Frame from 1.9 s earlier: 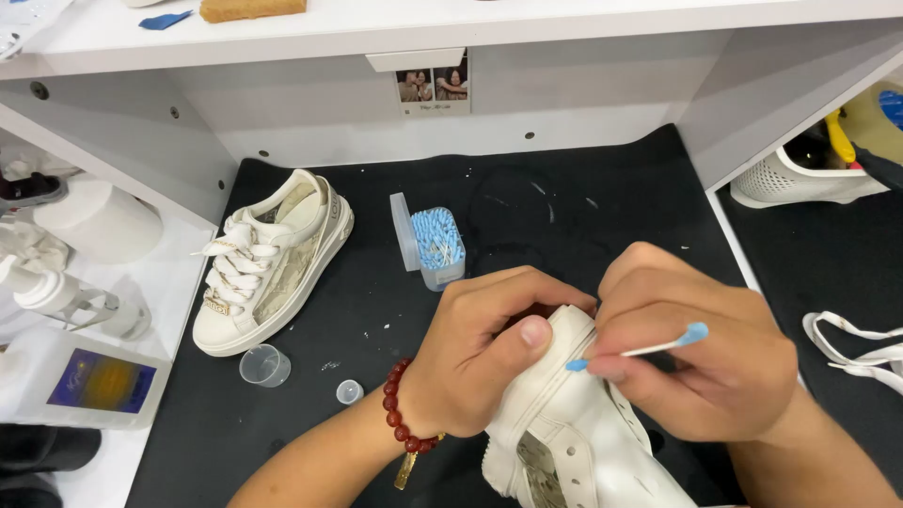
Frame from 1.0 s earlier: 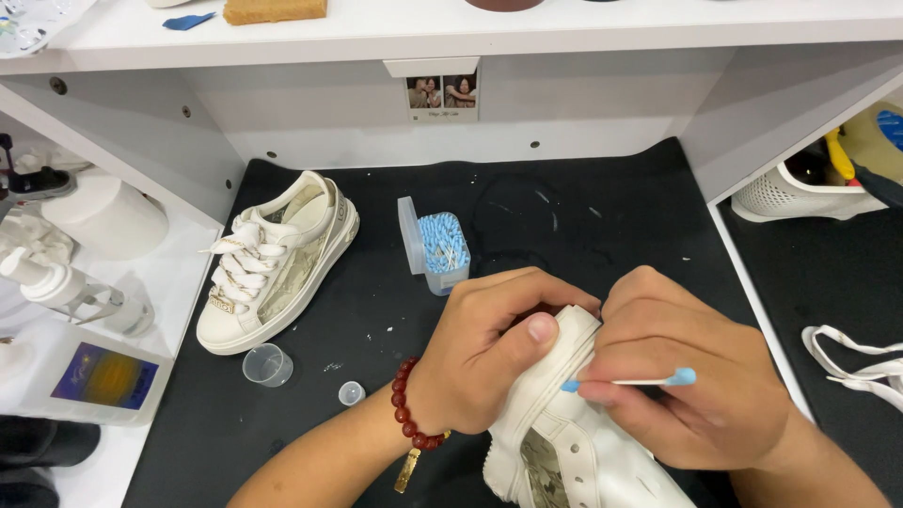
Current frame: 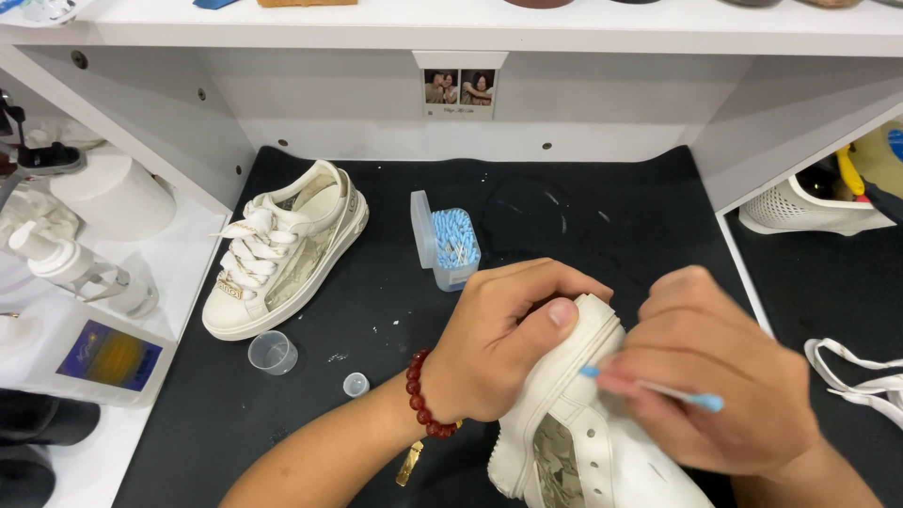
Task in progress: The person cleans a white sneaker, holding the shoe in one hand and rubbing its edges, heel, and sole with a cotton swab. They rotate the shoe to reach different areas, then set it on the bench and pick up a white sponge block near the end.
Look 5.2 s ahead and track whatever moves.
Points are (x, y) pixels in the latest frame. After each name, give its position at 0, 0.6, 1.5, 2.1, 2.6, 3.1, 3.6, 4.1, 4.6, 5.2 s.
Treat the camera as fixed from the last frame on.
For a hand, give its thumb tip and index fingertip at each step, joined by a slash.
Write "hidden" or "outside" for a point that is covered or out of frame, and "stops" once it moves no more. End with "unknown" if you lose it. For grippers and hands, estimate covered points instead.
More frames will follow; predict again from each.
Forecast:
white sneaker without laces: (586, 423) (570, 417) (567, 416) (571, 414) (573, 416) (572, 416) (573, 412) (576, 410) (576, 408) (579, 402)
blue-tipped cotton swab: (650, 387) (661, 314) (660, 327) (639, 332) (656, 337) (672, 342) (655, 346) (640, 348) (648, 351) (635, 335)
left hand: (571, 305)/(598, 296) (556, 293)/(615, 310) (568, 290)/(625, 308) (578, 288)/(630, 303) (583, 295)/(632, 308) (588, 293)/(638, 309) (587, 288)/(639, 301) (590, 285)/(641, 296) (588, 282)/(632, 291) (552, 262)/(597, 259)
right hand: (600, 376)/(614, 363) (615, 328)/(623, 318) (610, 333)/(626, 320) (590, 336)/(612, 323) (605, 342)/(626, 324) (620, 353)/(636, 327) (606, 348)/(623, 328) (605, 345)/(617, 332) (614, 346)/(626, 329) (593, 315)/(608, 299)

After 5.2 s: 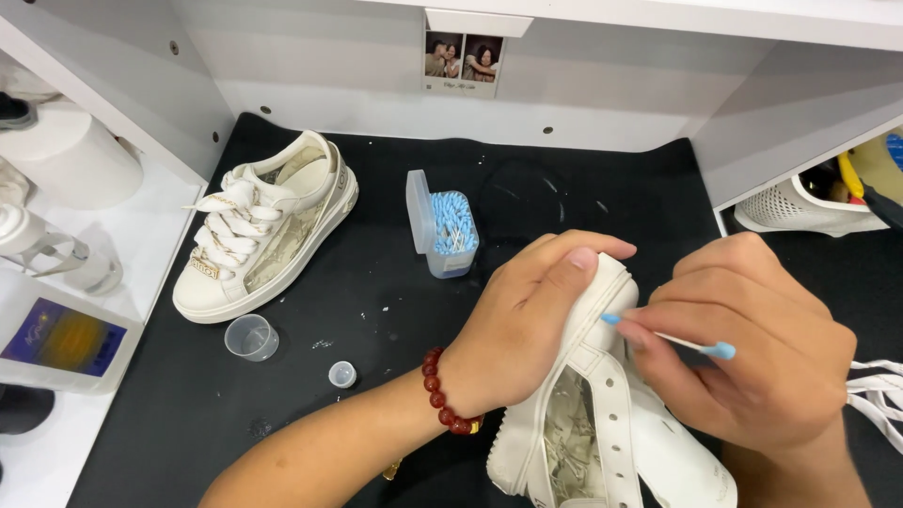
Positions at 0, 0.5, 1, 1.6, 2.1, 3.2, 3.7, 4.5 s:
white sneaker without laces: (600, 402) (598, 401) (595, 398) (597, 397) (602, 400) (593, 416) (591, 411) (581, 428)
blue-tipped cotton swab: (667, 337) (657, 341) (635, 343) (640, 340) (656, 333) (700, 336) (676, 339) (693, 354)
left hand: (580, 255)/(622, 254) (579, 254)/(616, 258) (571, 249)/(607, 254) (567, 246)/(604, 251) (571, 251)/(608, 253) (592, 290)/(642, 315) (595, 284)/(647, 304) (586, 305)/(631, 330)
right hand: (620, 313)/(642, 298) (607, 323)/(631, 307) (597, 328)/(613, 311) (600, 327)/(621, 309) (609, 310)/(636, 298) (651, 346)/(664, 326) (626, 344)/(650, 323) (644, 364)/(661, 344)

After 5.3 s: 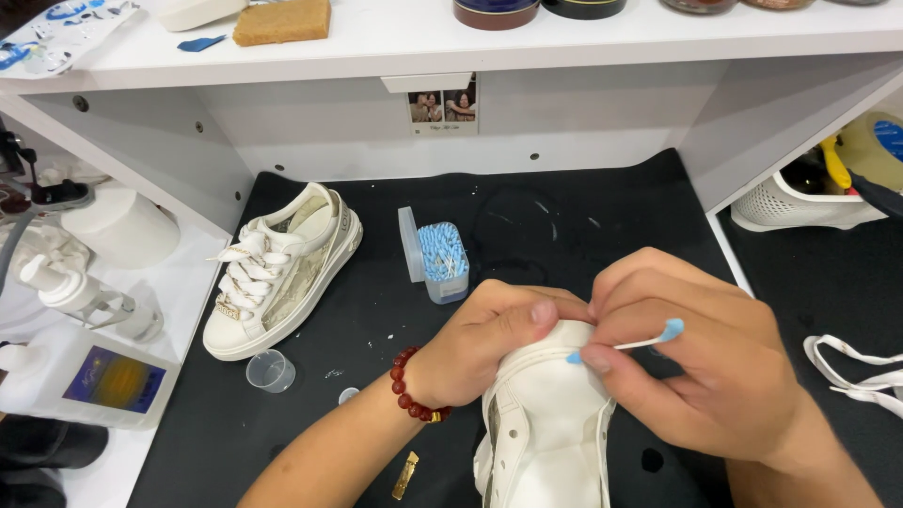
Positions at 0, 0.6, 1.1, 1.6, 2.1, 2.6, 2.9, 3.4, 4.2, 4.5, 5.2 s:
blue-tipped cotton swab: (626, 346) (629, 337) (635, 339) (618, 347) (628, 352) (635, 367) (635, 367) (618, 355) (624, 360) (622, 356) (631, 364)
left hand: (548, 307)/(597, 327) (539, 297)/(590, 320) (539, 297)/(595, 319) (533, 305)/(582, 333) (536, 310)/(584, 341) (540, 321)/(586, 354) (540, 318)/(586, 349) stops
right hand: (584, 352)/(603, 341) (588, 346)/(607, 336) (597, 351)/(618, 343) (578, 369)/(593, 351) (585, 376)/(599, 355) (602, 388)/(613, 375) (599, 395)/(610, 373) (585, 376)/(594, 360) (584, 382)/(597, 357) (588, 382)/(604, 363) (601, 394)/(612, 373)

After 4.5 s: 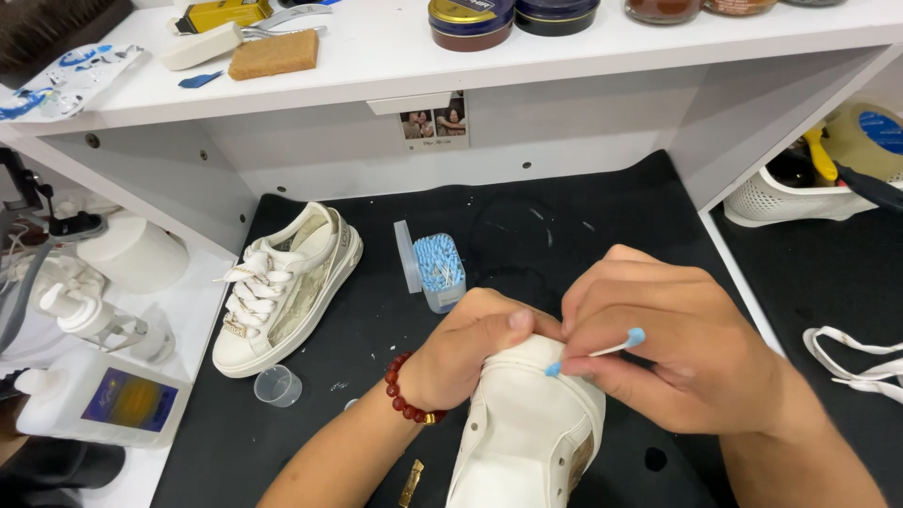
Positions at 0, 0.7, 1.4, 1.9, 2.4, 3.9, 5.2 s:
blue-tipped cotton swab: (597, 353) (606, 360) (596, 358) (593, 342) (606, 345) (572, 373) (569, 357)
left hand: (524, 314)/(572, 348) (525, 316)/(573, 347) (528, 314)/(574, 346) (517, 301)/(565, 325) (518, 304)/(566, 331) (521, 312)/(574, 341) (526, 301)/(582, 327)
right hand: (567, 380)/(579, 359) (580, 390)/(588, 369) (564, 383)/(574, 362) (571, 366)/(574, 347) (576, 369)/(576, 346) (594, 385)/(581, 368) (596, 369)/(582, 341)

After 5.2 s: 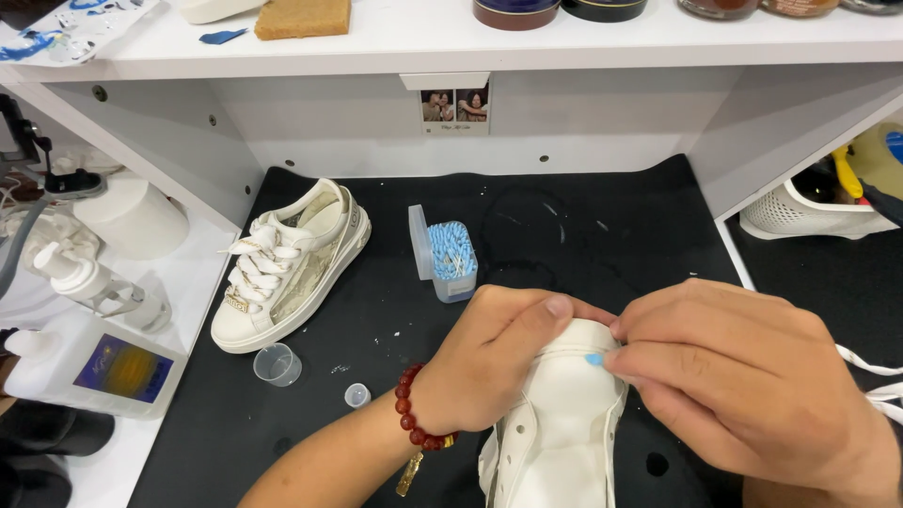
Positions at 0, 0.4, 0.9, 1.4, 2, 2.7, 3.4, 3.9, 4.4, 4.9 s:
white sneaker without laces: (559, 423) (565, 425) (576, 425) (536, 416) (525, 413) (523, 413) (521, 410) stops
blue-tipped cotton swab: (604, 361) (607, 363) (606, 367) (621, 347) (595, 375) (591, 376) (598, 380) (596, 379) (594, 378) (590, 373)
left hand: (560, 300)/(615, 330) (572, 307)/(621, 334) (587, 314)/(639, 326) (534, 302)/(591, 332) (531, 302)/(585, 335) (528, 301)/(581, 339) (519, 293)/(575, 329) stops
right hand: (632, 376)/(621, 346) (642, 377)/(628, 347) (635, 377)/(630, 348) (634, 362)/(638, 332) (603, 378)/(606, 355) (594, 387)/(610, 362) (604, 387)/(614, 373) (602, 393)/(614, 372) (602, 391)/(613, 374) (593, 384)/(608, 368)

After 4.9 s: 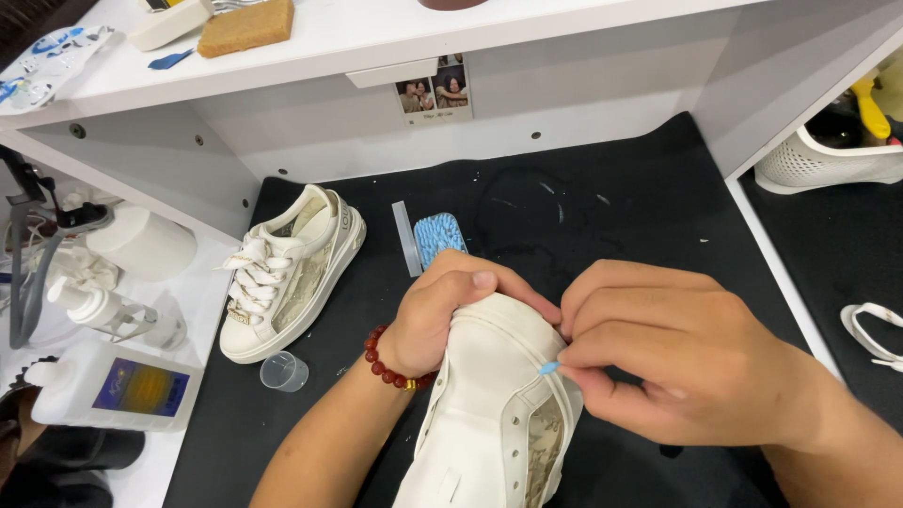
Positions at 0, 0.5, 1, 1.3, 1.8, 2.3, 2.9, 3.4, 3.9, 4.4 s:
white sneaker without laces: (492, 408) (485, 405) (482, 402) (478, 400) (477, 399) (479, 395) (476, 395) (477, 390) stops
blue-tipped cotton swab: (557, 367) (558, 374) (556, 377) (552, 376) (553, 369) (561, 391) (567, 380) (570, 390) (566, 408) (561, 413)
left hand: (486, 281)/(547, 314) (478, 274)/(535, 313) (473, 271)/(533, 307) (467, 267)/(529, 301) (469, 262)/(531, 300) (471, 253)/(532, 288) (472, 239)/(527, 284) (475, 237)/(525, 287) stops
right hand: (564, 377)/(574, 360) (567, 383)/(578, 370) (562, 390)/(579, 383) (559, 391)/(583, 385) (560, 381)/(579, 375) (579, 403)/(599, 394) (567, 386)/(578, 370) (568, 395)/(582, 383) (563, 414)/(577, 406) (557, 418)/(571, 407)

